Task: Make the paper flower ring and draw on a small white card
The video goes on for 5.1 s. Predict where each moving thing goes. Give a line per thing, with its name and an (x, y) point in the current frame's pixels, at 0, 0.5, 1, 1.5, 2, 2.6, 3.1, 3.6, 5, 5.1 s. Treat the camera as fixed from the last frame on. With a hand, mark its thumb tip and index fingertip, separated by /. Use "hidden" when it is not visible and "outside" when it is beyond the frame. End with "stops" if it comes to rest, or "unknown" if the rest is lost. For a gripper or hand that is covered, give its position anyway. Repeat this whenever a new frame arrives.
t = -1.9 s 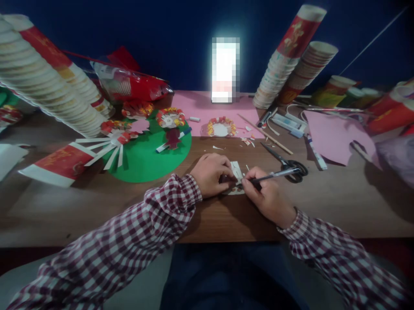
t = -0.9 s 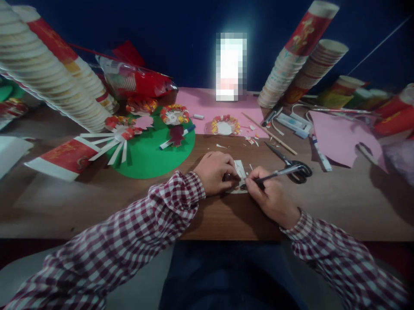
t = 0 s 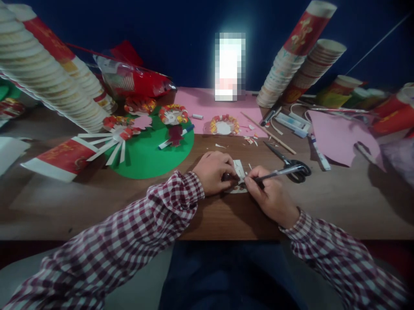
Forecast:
pen with black grip: (274, 174) (273, 174) (274, 173) (274, 173) (274, 173) (274, 173) (284, 173) (280, 204) (276, 174) (276, 174)
right hand: (246, 179)/(249, 185) (247, 179)/(249, 185) (247, 180)/(250, 187) (247, 179)/(250, 186) (247, 181)/(250, 187) (247, 179)/(249, 185) (258, 172)/(255, 176) (257, 186)/(246, 179) (249, 178)/(249, 183) (248, 178)/(248, 183)

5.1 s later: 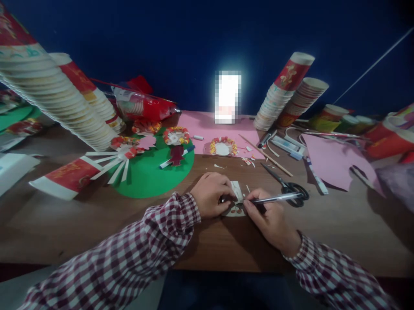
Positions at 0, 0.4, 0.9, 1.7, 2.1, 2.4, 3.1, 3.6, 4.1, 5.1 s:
pen with black grip: (273, 199) (271, 199) (269, 200) (272, 199) (273, 199) (266, 266) (302, 220) (275, 203) stops
right hand: (246, 202)/(246, 206) (245, 201)/(245, 205) (245, 201)/(245, 205) (246, 201)/(247, 206) (248, 201)/(249, 206) (251, 247)/(235, 241) (262, 216)/(254, 209) (250, 203)/(250, 206) stops

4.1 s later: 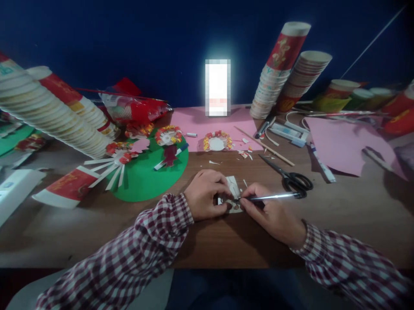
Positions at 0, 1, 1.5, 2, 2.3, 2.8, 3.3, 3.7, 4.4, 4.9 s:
right hand: (244, 199)/(244, 200) (243, 201)/(244, 203) (243, 201)/(244, 203) (244, 202)/(245, 206) (243, 204)/(245, 207) (243, 205)/(245, 208) (244, 203)/(245, 207) (244, 204)/(245, 208) (249, 198)/(251, 204) (244, 204)/(246, 208)

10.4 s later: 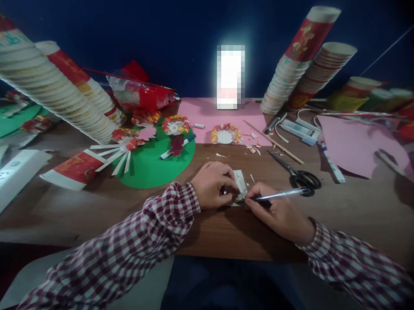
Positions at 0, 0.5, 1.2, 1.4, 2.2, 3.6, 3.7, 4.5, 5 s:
pen with black grip: (273, 195) (276, 193) (273, 196) (273, 196) (272, 196) (290, 184) (302, 186) (271, 209) (269, 208)
left hand: (234, 195)/(239, 192) (232, 194)/(238, 192) (233, 195)/(238, 192) (233, 194)/(238, 192) (233, 194)/(239, 192) (233, 195)/(238, 192) (234, 196)/(238, 192) (234, 194)/(235, 192) (233, 211)/(238, 196)
right hand: (248, 201)/(249, 203) (251, 197)/(252, 203) (248, 200)/(248, 202) (247, 200)/(247, 202) (246, 202)/(246, 201) (264, 184)/(263, 189) (271, 182)/(266, 183) (248, 192)/(238, 190) (251, 190)/(241, 190)

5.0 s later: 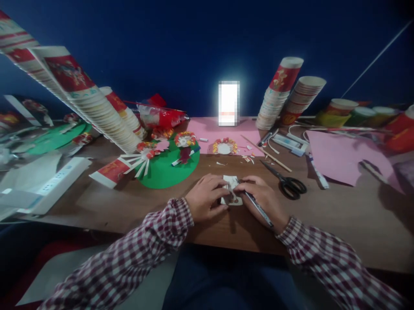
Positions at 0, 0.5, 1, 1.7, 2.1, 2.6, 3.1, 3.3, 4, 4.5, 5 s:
pen with black grip: (257, 206) (257, 204) (256, 203) (257, 206) (258, 206) (259, 206) (259, 206) (263, 201) (255, 185) stops
left hand: (227, 208)/(232, 196) (216, 199)/(220, 196) (228, 180)/(231, 180) (227, 187)/(229, 188) (226, 193)/(230, 194) (223, 191)/(229, 194) (227, 191)/(230, 192) stops
right hand: (242, 191)/(235, 191) (242, 192)/(235, 191) (241, 192)/(234, 191) (242, 192)/(235, 191) (243, 192)/(234, 192) (243, 192)/(234, 192) (240, 191)/(234, 191) (246, 188)/(239, 182) (234, 190)/(235, 196) stops

